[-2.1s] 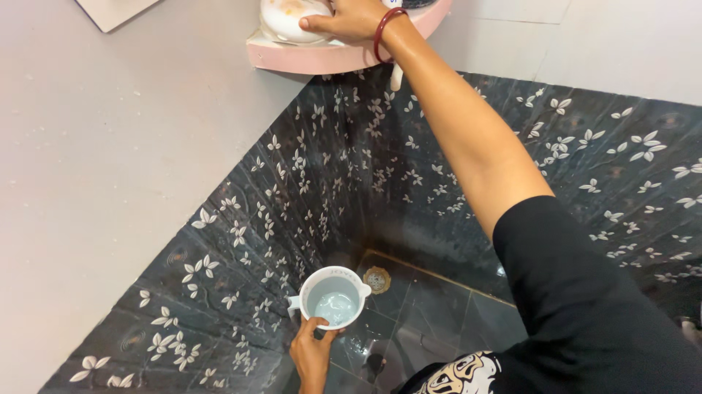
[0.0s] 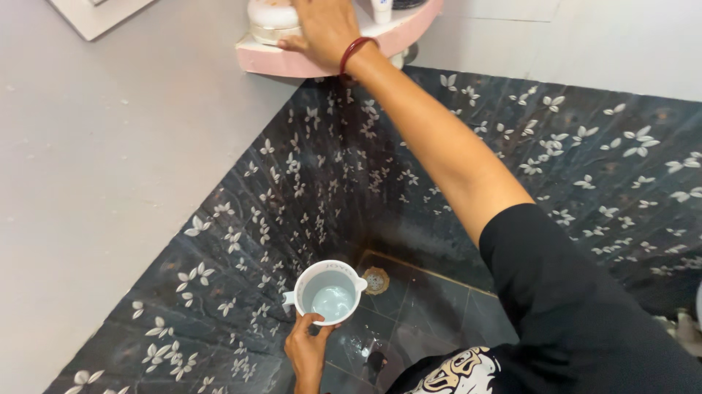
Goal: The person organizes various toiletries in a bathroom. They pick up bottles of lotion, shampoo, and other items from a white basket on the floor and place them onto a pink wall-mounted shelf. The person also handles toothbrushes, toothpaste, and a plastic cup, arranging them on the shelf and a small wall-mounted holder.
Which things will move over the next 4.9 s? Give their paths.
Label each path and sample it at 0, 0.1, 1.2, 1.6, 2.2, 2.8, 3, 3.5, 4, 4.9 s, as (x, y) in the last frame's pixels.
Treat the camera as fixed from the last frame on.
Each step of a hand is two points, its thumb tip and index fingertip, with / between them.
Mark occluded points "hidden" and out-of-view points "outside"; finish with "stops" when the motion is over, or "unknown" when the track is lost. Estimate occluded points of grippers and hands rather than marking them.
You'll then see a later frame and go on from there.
pale blue plastic mug: (328, 293) (330, 293) (553, 303) outside outside outside outside (618, 276) (509, 283) (321, 307)
left hand: (336, 323)/(321, 321) (337, 322)/(322, 320) (530, 325)/(525, 306) (676, 356)/(691, 335) outside outside outside (628, 300)/(625, 294) (510, 296)/(510, 290) (324, 337)/(312, 329)

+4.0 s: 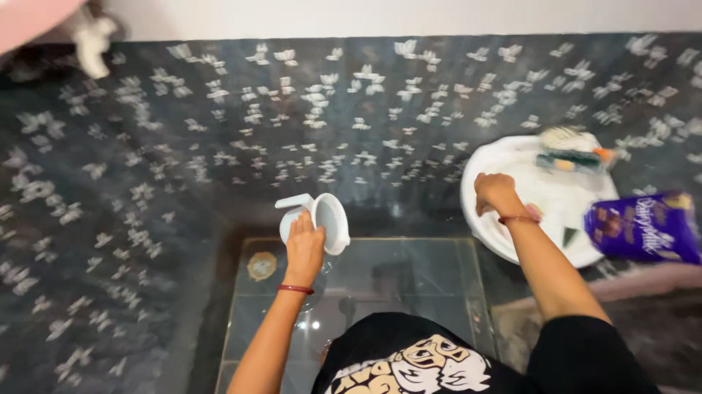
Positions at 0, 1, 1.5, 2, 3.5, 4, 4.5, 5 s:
pale blue plastic mug: (315, 225) (128, 329) (141, 320) (264, 270) (327, 262) (182, 222) (117, 158) (130, 153)
small yellow jar: (531, 213) (531, 213) (531, 213) (531, 213) (433, 191) (140, 96) (30, 35) (63, 62)
white plastic tap: (93, 44) (93, 44) (93, 44) (93, 44) (93, 44) (93, 44) (81, 67) (83, 76)
left hand: (319, 236)/(318, 231) (143, 356)/(123, 356) (157, 350)/(137, 348) (261, 302)/(248, 292) (329, 290)/(313, 282) (196, 243)/(175, 241) (138, 179)/(113, 178) (147, 171)/(125, 169)

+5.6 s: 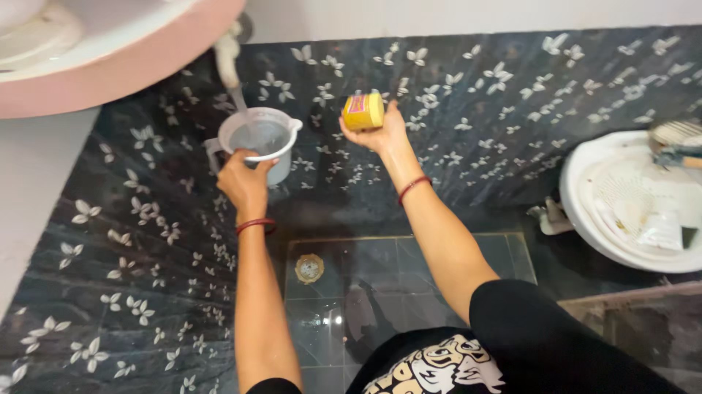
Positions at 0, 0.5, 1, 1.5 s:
small yellow jar: (363, 112) (419, 143) (436, 150) (394, 137)
right hand: (396, 101)/(359, 99) (439, 126)/(404, 135) (453, 129)/(413, 141) (380, 103)/(377, 115)

